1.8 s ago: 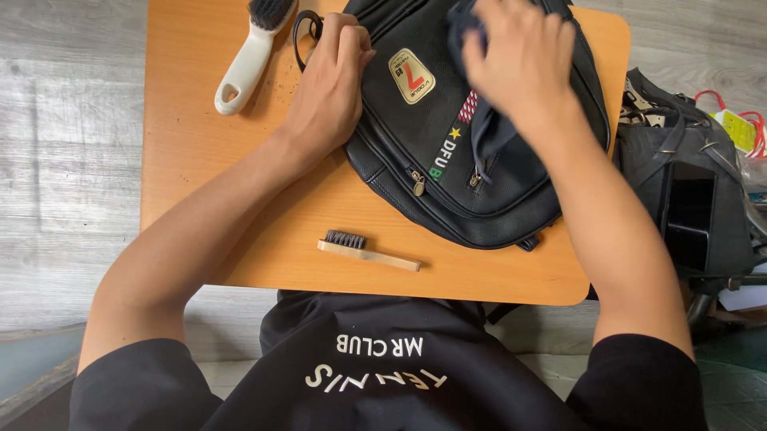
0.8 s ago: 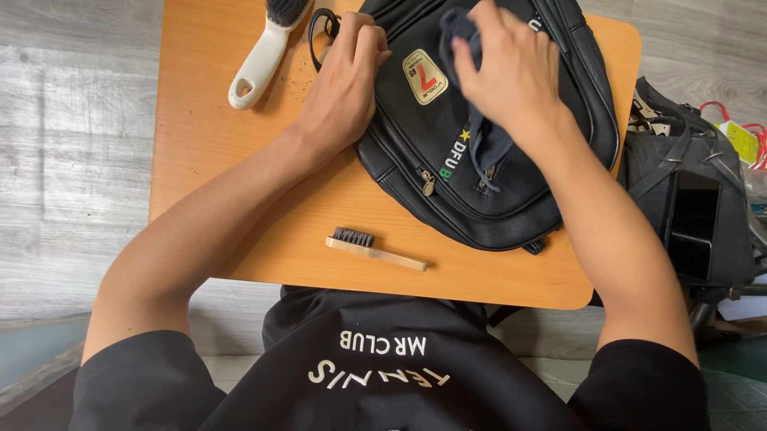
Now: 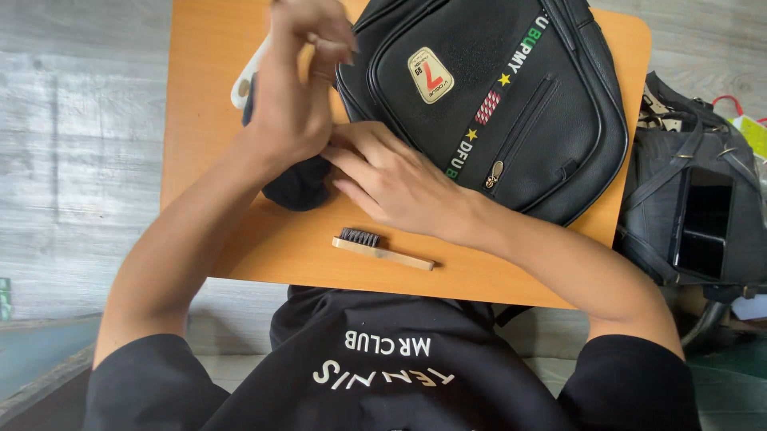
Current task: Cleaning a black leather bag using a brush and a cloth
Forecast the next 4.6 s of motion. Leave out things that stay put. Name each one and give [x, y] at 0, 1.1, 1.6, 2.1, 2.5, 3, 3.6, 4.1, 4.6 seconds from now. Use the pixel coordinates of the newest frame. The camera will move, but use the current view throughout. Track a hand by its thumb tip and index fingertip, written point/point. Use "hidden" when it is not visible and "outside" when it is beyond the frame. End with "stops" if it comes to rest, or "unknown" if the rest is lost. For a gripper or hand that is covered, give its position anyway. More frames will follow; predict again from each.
black leather backpack: [485, 105] [484, 107] [496, 106] [691, 26] [483, 86] [456, 110] [472, 111] [457, 112] [476, 105]
dark blue-grey cloth: [294, 168] [288, 142] stops
wooden-handled brush: [380, 248] [695, 144] [694, 115] [541, 189] [397, 258] [586, 88] [297, 313] [591, 81] [623, 75]
left hand: [326, 32]/[330, 39] [378, 56]/[375, 63] [378, 52]/[372, 57] [349, 36]/[349, 47] [339, 30]/[346, 37] [390, 85]/[390, 92] [370, 92]/[375, 96] [303, 67]/[313, 38] [346, 53]/[343, 50]
right hand: [340, 181]/[326, 147] [633, 147]/[655, 177] [595, 140]/[650, 138] outside [424, 226]/[439, 242] [515, 128]/[568, 140] [323, 274]/[334, 262] [572, 109]/[598, 124] [573, 106]/[616, 113]

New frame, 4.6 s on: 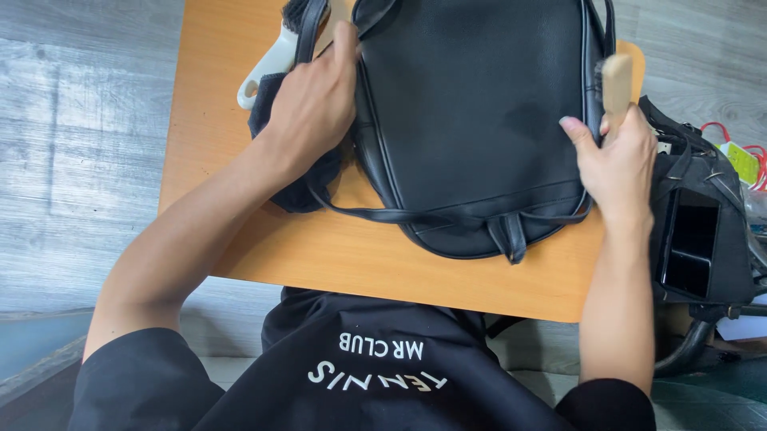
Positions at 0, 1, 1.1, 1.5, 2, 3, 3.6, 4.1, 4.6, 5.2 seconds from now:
wooden-handled brush: [615, 96] [447, 122] [454, 117] [423, 149] [458, 116] [445, 124] [419, 149] [450, 119] [455, 120] [446, 129]
left hand: [351, 62]/[349, 59] [371, 73]/[376, 68] [371, 73]/[375, 70] [381, 76]/[374, 74] [385, 77]/[376, 78] [385, 83]/[375, 81] [383, 78]/[379, 78] [384, 84]/[376, 82] stops
right hand: [567, 122]/[608, 131] [452, 144]/[437, 110] [454, 140]/[448, 105] [436, 163]/[426, 128] [458, 144]/[452, 105] [453, 148]/[446, 117] [433, 161]/[423, 135] [453, 143]/[447, 112] [458, 147]/[457, 106] [457, 154]/[446, 123]

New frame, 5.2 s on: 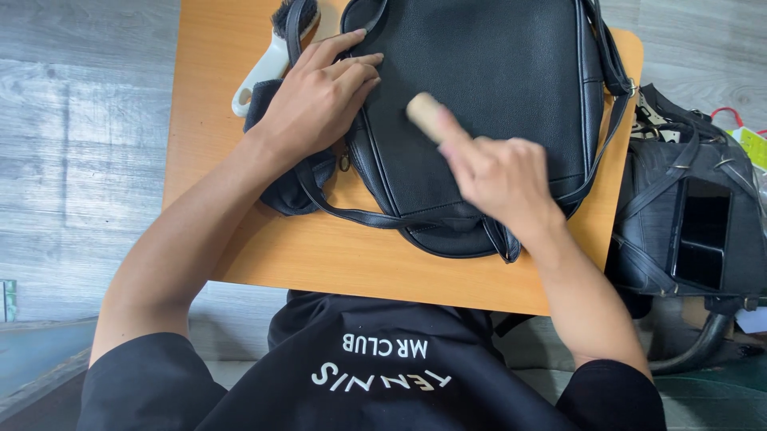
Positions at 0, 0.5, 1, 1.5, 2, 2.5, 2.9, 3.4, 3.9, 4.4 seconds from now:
wooden-handled brush: [437, 127] [453, 117] [424, 140] [421, 147] [447, 120] [440, 128] [441, 125] [421, 150] stops
right hand: [450, 151]/[437, 120] [456, 145]/[450, 108] [437, 159]/[427, 125] [437, 160]/[422, 127] [453, 148]/[444, 116] [448, 151]/[441, 115] [452, 150]/[442, 112] [437, 164]/[420, 130] [438, 170]/[417, 143] [438, 168]/[421, 136]

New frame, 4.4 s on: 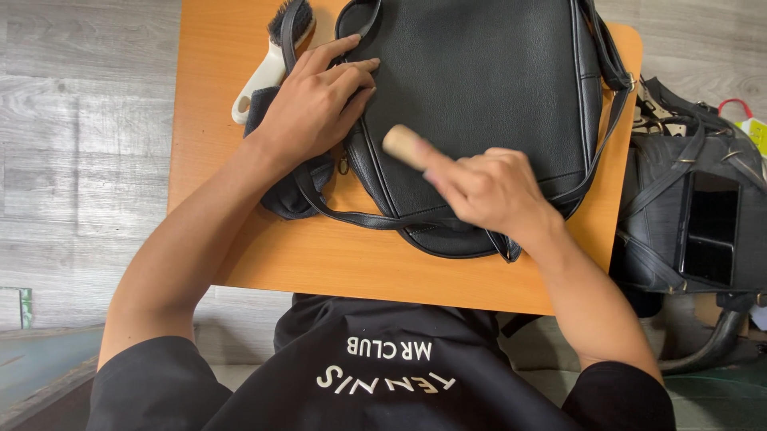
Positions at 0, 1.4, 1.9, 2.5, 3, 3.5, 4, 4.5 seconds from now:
wooden-handled brush: [417, 153] [445, 131] [435, 139] [418, 163] [434, 144] [454, 123] [420, 158] [424, 199]
right hand: [438, 169]/[419, 138] [454, 155]/[437, 120] [449, 160]/[430, 126] [435, 176]/[417, 148] [446, 162]/[429, 130] [460, 144]/[444, 105] [440, 177]/[422, 149] [445, 207]/[420, 189]

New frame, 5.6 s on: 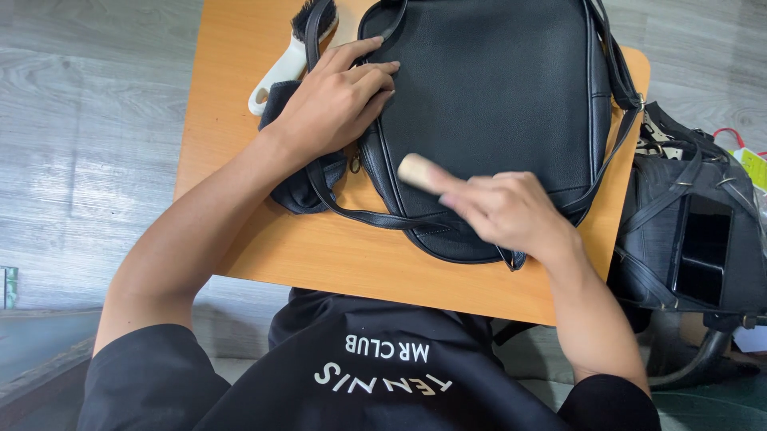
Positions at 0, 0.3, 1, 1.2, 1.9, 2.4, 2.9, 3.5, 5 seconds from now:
wooden-handled brush: [434, 180] [474, 135] [442, 216] [439, 203] [439, 191] [437, 203] [431, 211] [461, 188] [549, 103]
right hand: [453, 196]/[440, 179] [479, 162]/[468, 125] [461, 229]/[436, 212] [460, 219]/[432, 198] [459, 205]/[437, 173] [453, 208]/[431, 184] [449, 208]/[429, 192] [479, 184]/[452, 177] [560, 132]/[546, 127]

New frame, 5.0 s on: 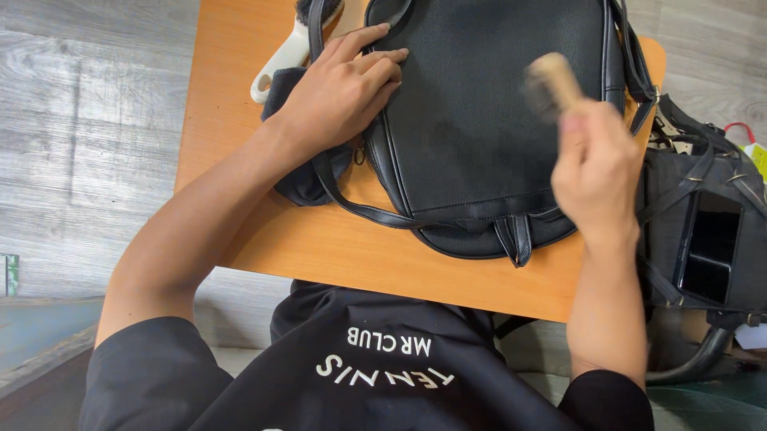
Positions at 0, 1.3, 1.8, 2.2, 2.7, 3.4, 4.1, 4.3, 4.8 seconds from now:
black leather backpack: [494, 116] [497, 95] [488, 97] [489, 117] [478, 155] [480, 159] [488, 156] stops
wooden-handled brush: [560, 93] [656, 66] [614, 79] [634, 76] [627, 91] [426, 36] [412, 134] [473, 60] [441, 102]
left hand: [397, 82]/[388, 81] [396, 62]/[387, 65] [390, 72]/[385, 72] [389, 72]/[387, 69] [375, 44]/[371, 52] [358, 28]/[356, 40] [370, 35]/[366, 43] [373, 38]/[369, 46] [377, 43]/[369, 53]
right hand: [570, 124]/[555, 118] [591, 85]/[614, 104] [566, 100]/[604, 124] [575, 120]/[610, 121] [575, 115]/[619, 119] [474, 43]/[432, 18] [440, 148]/[422, 110] [475, 102]/[472, 61] [466, 120]/[452, 80]

